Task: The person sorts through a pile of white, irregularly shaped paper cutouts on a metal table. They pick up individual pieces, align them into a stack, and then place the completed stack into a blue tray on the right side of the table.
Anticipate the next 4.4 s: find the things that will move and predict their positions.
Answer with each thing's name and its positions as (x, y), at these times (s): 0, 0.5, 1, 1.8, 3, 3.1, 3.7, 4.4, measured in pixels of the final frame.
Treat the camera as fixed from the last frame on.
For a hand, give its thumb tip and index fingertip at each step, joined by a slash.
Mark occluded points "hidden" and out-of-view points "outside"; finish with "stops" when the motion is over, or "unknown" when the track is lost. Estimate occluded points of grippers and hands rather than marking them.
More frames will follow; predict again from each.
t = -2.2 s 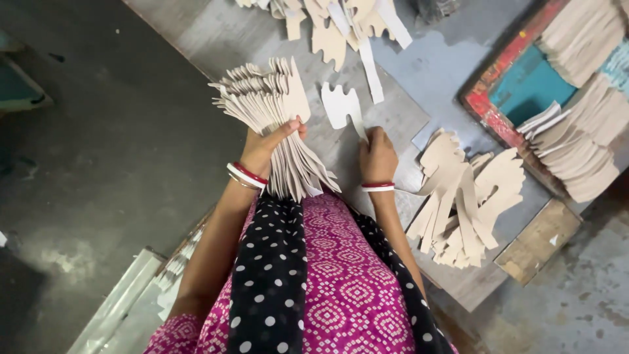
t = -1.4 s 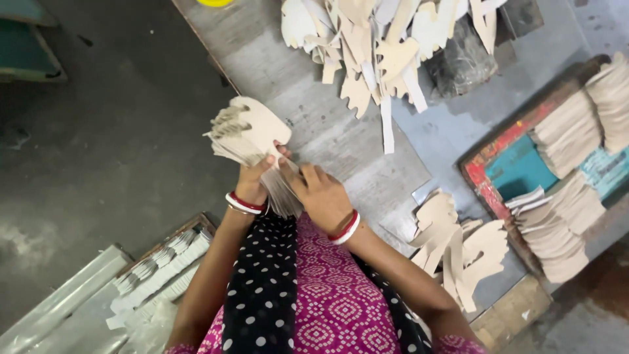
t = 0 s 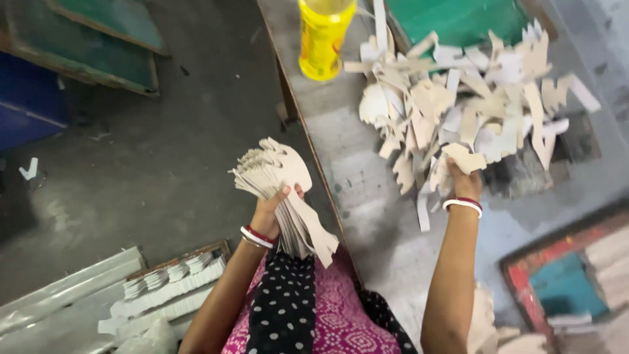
stack of beige paper cutouts: (280, 189) (312, 191) (346, 221) (348, 214) (335, 204) (340, 204) (351, 208) (419, 260)
notched paper cutout: (462, 160) (408, 246) (365, 228) (363, 205) hidden hidden hidden hidden
notched paper cutout: hidden hidden hidden (409, 252) (433, 232) (450, 240) (376, 234) (424, 311)
left hand: (287, 188)/(292, 181) (318, 198)/(322, 186) (356, 249)/(368, 225) (352, 226)/(366, 221) (350, 226)/(355, 208) (354, 227)/(359, 210) (363, 239)/(371, 213) (415, 291)/(428, 276)
right hand: (450, 161)/(458, 153) (421, 273)/(440, 266) (372, 233)/(384, 219) (358, 260)/(367, 248) (419, 245)/(428, 233) (438, 250)/(433, 240) (388, 257)/(389, 240) (422, 321)/(426, 310)

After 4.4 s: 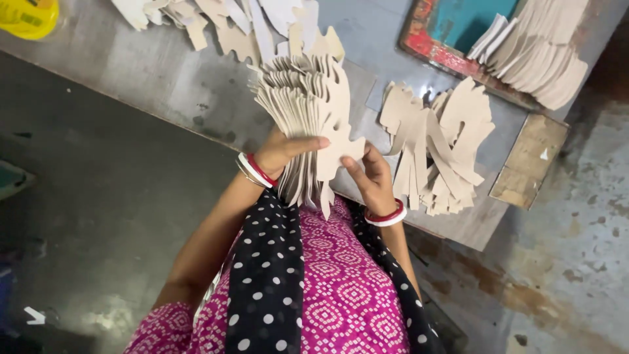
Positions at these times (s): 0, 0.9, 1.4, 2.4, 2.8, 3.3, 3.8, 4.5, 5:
stack of beige paper cutouts: (303, 116) (412, 81) (410, 78) (155, 128) (189, 142) (207, 138) (232, 141) (215, 143) (233, 150)
notched paper cutout: (339, 152) (433, 105) (435, 110) hidden hidden hidden hidden hidden hidden
notched paper cutout: hidden hidden hidden (312, 92) (301, 64) (345, 81) (209, 121) (208, 132) hidden
left hand: (321, 144)/(323, 120) (437, 84)/(431, 80) (432, 78)/(423, 76) (162, 131)/(163, 108) (200, 142)/(204, 125) (225, 140)/(226, 125) (237, 139)/(248, 123) (230, 153)/(239, 131) (254, 170)/(262, 147)
right hand: (349, 159)/(348, 147) (422, 101)/(429, 112) (418, 154)/(432, 153) (323, 90)/(326, 82) (325, 48)/(319, 54) (360, 121)/(362, 106) (291, 152)/(267, 142) (283, 178)/(248, 166) (253, 131)/(248, 92)

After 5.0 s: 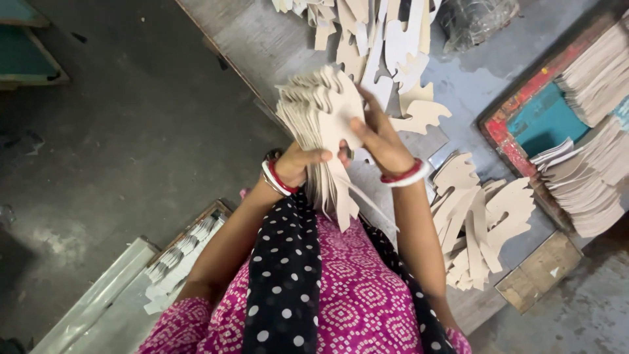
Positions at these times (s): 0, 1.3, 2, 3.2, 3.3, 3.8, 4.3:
stack of beige paper cutouts: (319, 130) (320, 121) (314, 121) (302, 118) (297, 116) (296, 116) (293, 126)
notched paper cutout: (417, 94) (417, 94) (428, 101) (384, 144) (403, 132) (465, 188) (471, 183)
notched paper cutout: (418, 118) (552, 210) hidden hidden hidden hidden hidden
left hand: (329, 155)/(341, 140) (335, 140)/(342, 127) (330, 137)/(335, 124) (320, 137)/(320, 119) (316, 137)/(317, 119) (314, 134)/(316, 118) (312, 141)/(314, 127)
right hand: (353, 123)/(356, 89) (494, 200)/(524, 202) (426, 119)/(442, 123) (387, 144)/(386, 130) (407, 148)/(412, 140) (462, 204)/(453, 220) (400, 119)/(409, 109)

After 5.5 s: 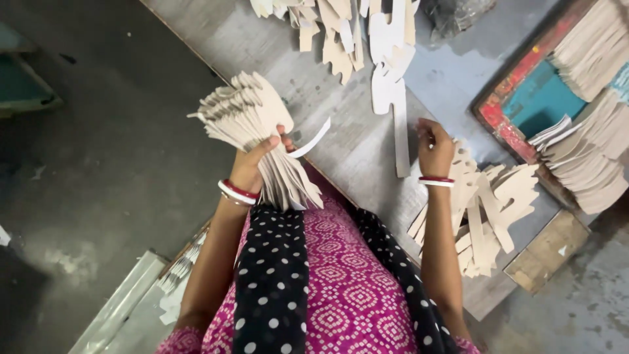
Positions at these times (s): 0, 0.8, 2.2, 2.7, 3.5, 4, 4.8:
stack of beige paper cutouts: (255, 130) (273, 139) (276, 133) (277, 131) (279, 126) (226, 113) (256, 121)
notched paper cutout: (390, 96) (381, 105) (380, 114) (299, 132) (276, 126) hidden hidden
notched paper cutout: hidden hidden hidden (376, 106) (376, 106) (376, 106) (371, 120)
left hand: (275, 141)/(278, 127) (309, 165)/(301, 140) (304, 158)/(303, 139) (306, 156)/(306, 135) (307, 151)/(306, 126) (250, 127)/(251, 109) (285, 148)/(283, 121)
right hand: (418, 135)/(413, 122) (392, 135)/(400, 126) (387, 108)/(390, 110) (341, 138)/(349, 116) (323, 170)/(308, 129) (364, 183)/(359, 172) (386, 140)/(389, 136)

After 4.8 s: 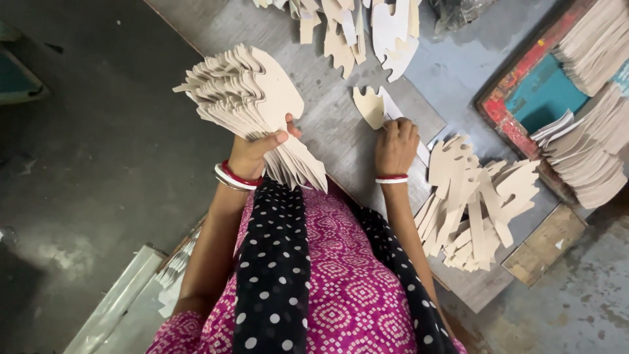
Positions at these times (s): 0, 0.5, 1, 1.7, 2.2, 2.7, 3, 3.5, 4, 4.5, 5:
stack of beige paper cutouts: (254, 108) (263, 106) (267, 104) (282, 112) (281, 113) (262, 99) (246, 117) (232, 126) (239, 116) (254, 116) (264, 112)
notched paper cutout: (371, 108) (376, 115) (424, 132) (449, 157) hidden hidden hidden hidden hidden hidden hidden
notched paper cutout: (393, 108) (393, 108) (393, 108) (380, 97) (340, 84) (273, 82) hidden hidden hidden hidden hidden
notched paper cutout: hidden hidden hidden hidden (385, 33) (385, 33) (385, 40) (384, 87) (466, 50) (401, 58) (396, 55)
left hand: (283, 136)/(281, 109) (292, 136)/(291, 109) (292, 136)/(293, 111) (308, 145)/(310, 120) (303, 132)/(306, 114) (279, 117)/(288, 102) (266, 130)/(273, 114) (250, 137)/(254, 124) (255, 129)/(262, 113) (267, 129)/(274, 115) (283, 126)/(288, 111)
right hand: (385, 129)/(388, 125) (384, 135)/(388, 129) (426, 162)/(424, 156) (401, 145)/(408, 128) (336, 148)/(327, 121) (321, 170)/(309, 147) (386, 23)/(414, 7) (389, 75)/(389, 73) (416, 82)/(405, 82) (402, 107)/(405, 93) (391, 82)/(400, 67)

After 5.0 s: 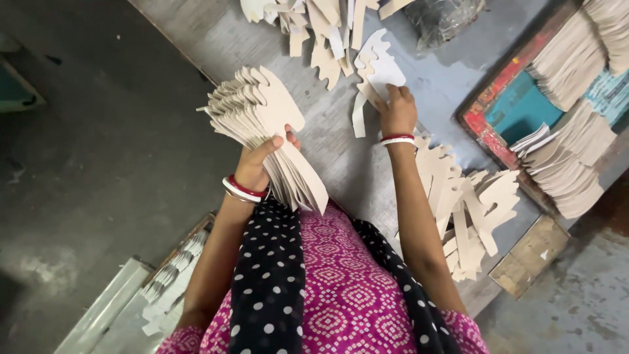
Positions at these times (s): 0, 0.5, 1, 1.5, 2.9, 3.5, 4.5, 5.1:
stack of beige paper cutouts: (260, 126) (268, 122) (282, 127) (279, 132) (262, 128) (255, 114) (361, 132) (359, 133)
notched paper cutout: (386, 74) (456, 103) (447, 177) hidden hidden hidden hidden hidden
notched paper cutout: (370, 87) (370, 87) (384, 84) (322, 85) hidden hidden hidden hidden
notched paper cutout: (371, 51) (371, 51) (371, 51) (371, 51) (276, 106) (278, 97) hidden hidden
left hand: (279, 140)/(284, 126) (287, 137)/(290, 122) (298, 143)/(302, 130) (296, 143)/(301, 131) (273, 133)/(281, 119) (278, 124)/(279, 107) (345, 197)/(361, 181) (337, 193)/(356, 171)
right hand: (381, 99)/(390, 85) (465, 129)/(466, 124) (399, 123)/(410, 112) (343, 128)/(337, 118) (314, 158)/(286, 143) (328, 176)/(327, 157) (375, 177)/(358, 171) (362, 185)/(348, 145)

